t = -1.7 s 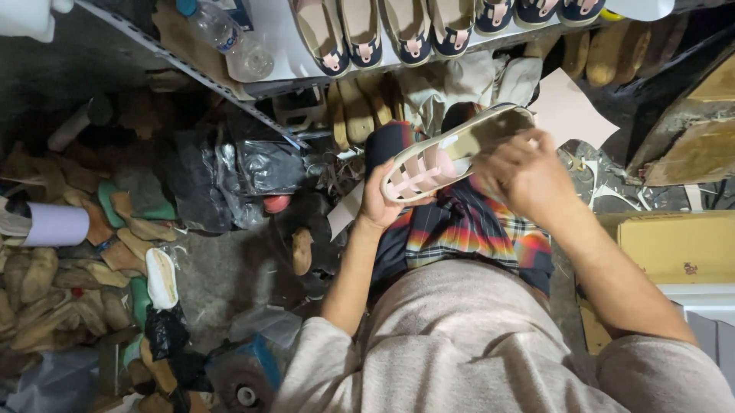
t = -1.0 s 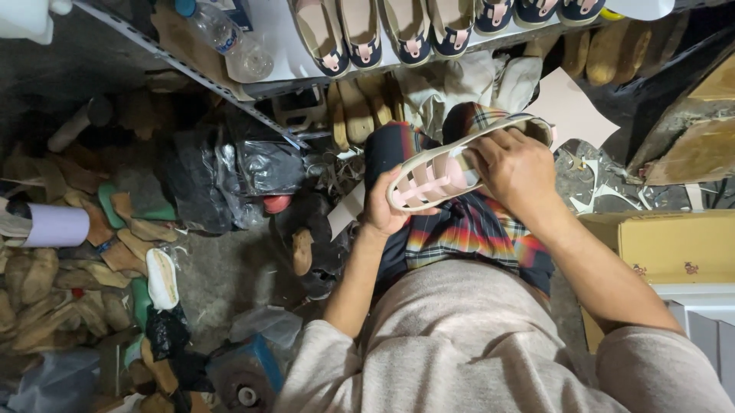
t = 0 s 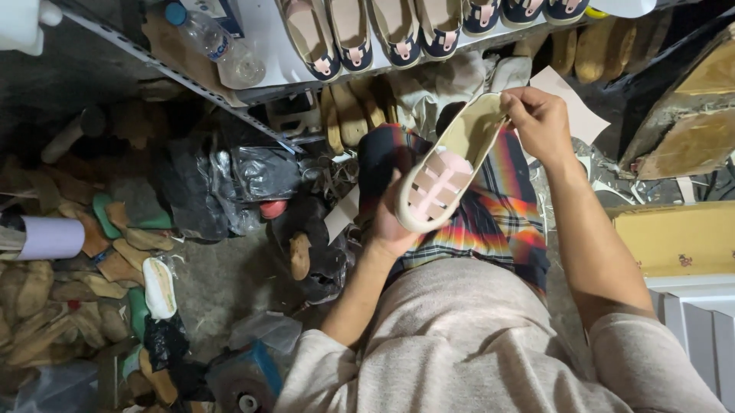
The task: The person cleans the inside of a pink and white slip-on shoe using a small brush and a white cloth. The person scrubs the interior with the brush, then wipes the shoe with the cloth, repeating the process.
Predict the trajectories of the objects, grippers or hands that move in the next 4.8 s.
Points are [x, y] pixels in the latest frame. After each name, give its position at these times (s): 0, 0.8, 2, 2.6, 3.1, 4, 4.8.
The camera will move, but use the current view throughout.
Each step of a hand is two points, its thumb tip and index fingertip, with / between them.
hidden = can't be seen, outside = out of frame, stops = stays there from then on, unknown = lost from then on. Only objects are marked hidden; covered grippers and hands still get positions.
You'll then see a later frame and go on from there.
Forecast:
pink and white slip-on shoe: [455, 161] [460, 174] [433, 136] [434, 134] [429, 132] [420, 128] [420, 127]
left hand: [392, 165]/[431, 169] [428, 181]/[455, 182] [403, 147]/[427, 147] [408, 149]/[423, 146] [406, 146]/[409, 142] [401, 149]/[418, 136] [394, 147]/[419, 136]
right hand: [509, 98]/[501, 98] [472, 147]/[468, 142] [488, 164]/[470, 152] [468, 178]/[467, 165] [470, 172]/[468, 167] [470, 186]/[474, 158] [470, 179]/[462, 164]

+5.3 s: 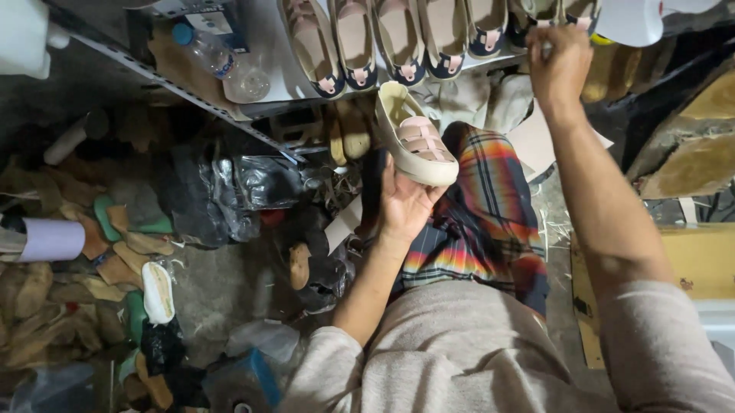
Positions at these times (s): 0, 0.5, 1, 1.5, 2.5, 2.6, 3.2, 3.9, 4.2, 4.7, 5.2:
pink and white slip-on shoe: [415, 135] [409, 127] [418, 122] [419, 126] [428, 136] [425, 136] [428, 148] [429, 142] [423, 147] [435, 152] [457, 161]
off-white cleaning cloth: hidden hidden [445, 170] [449, 184] [423, 201] [434, 202] [571, 74] [540, 19] stops
left hand: [389, 161]/[417, 140] [381, 152]/[419, 137] [404, 162]/[422, 151] [406, 166]/[428, 155] [403, 166]/[431, 159] [399, 166]/[428, 159] [394, 165]/[426, 158] [405, 167]/[431, 152] [429, 167]/[419, 144] [362, 173]/[374, 150] [376, 180]/[378, 166]
right hand: [546, 41]/[526, 51] outside/[560, 21] [468, 201]/[469, 181] [473, 210]/[466, 188] [450, 217]/[439, 200] [454, 220]/[439, 201] [588, 88]/[584, 87] [578, 47]/[576, 66] [485, 191]/[489, 156] [516, 172]/[504, 152] [536, 174]/[528, 148]

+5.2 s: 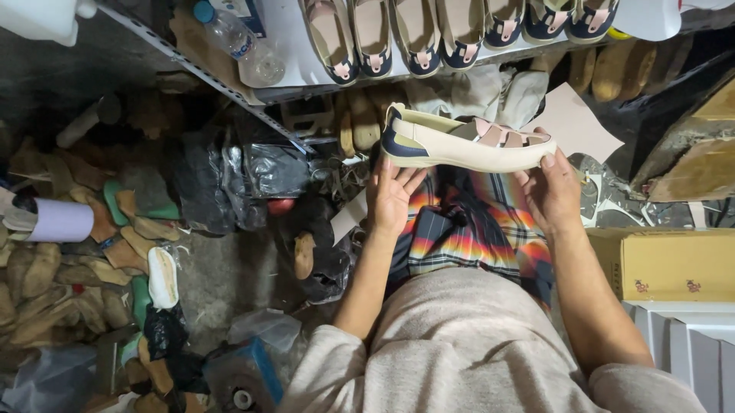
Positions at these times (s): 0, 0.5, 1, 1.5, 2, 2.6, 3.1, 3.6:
pink and white slip-on shoe: [466, 142] [464, 150] [478, 148] [488, 154] [491, 168] [466, 159] [443, 150] [412, 149]
left hand: [386, 158]/[388, 145] [384, 175]/[385, 151] [400, 175]/[412, 157] [463, 205]/[452, 180] [443, 179]/[472, 180] [480, 180]/[465, 164] [419, 157]/[437, 152] [400, 186]/[425, 170]
right hand: [545, 157]/[538, 132] [538, 165]/[541, 131] [556, 126]/[544, 111] [507, 97]/[497, 106] [504, 101]/[493, 108] [511, 116]/[494, 111] [513, 190]/[502, 156] [438, 215]/[439, 203]

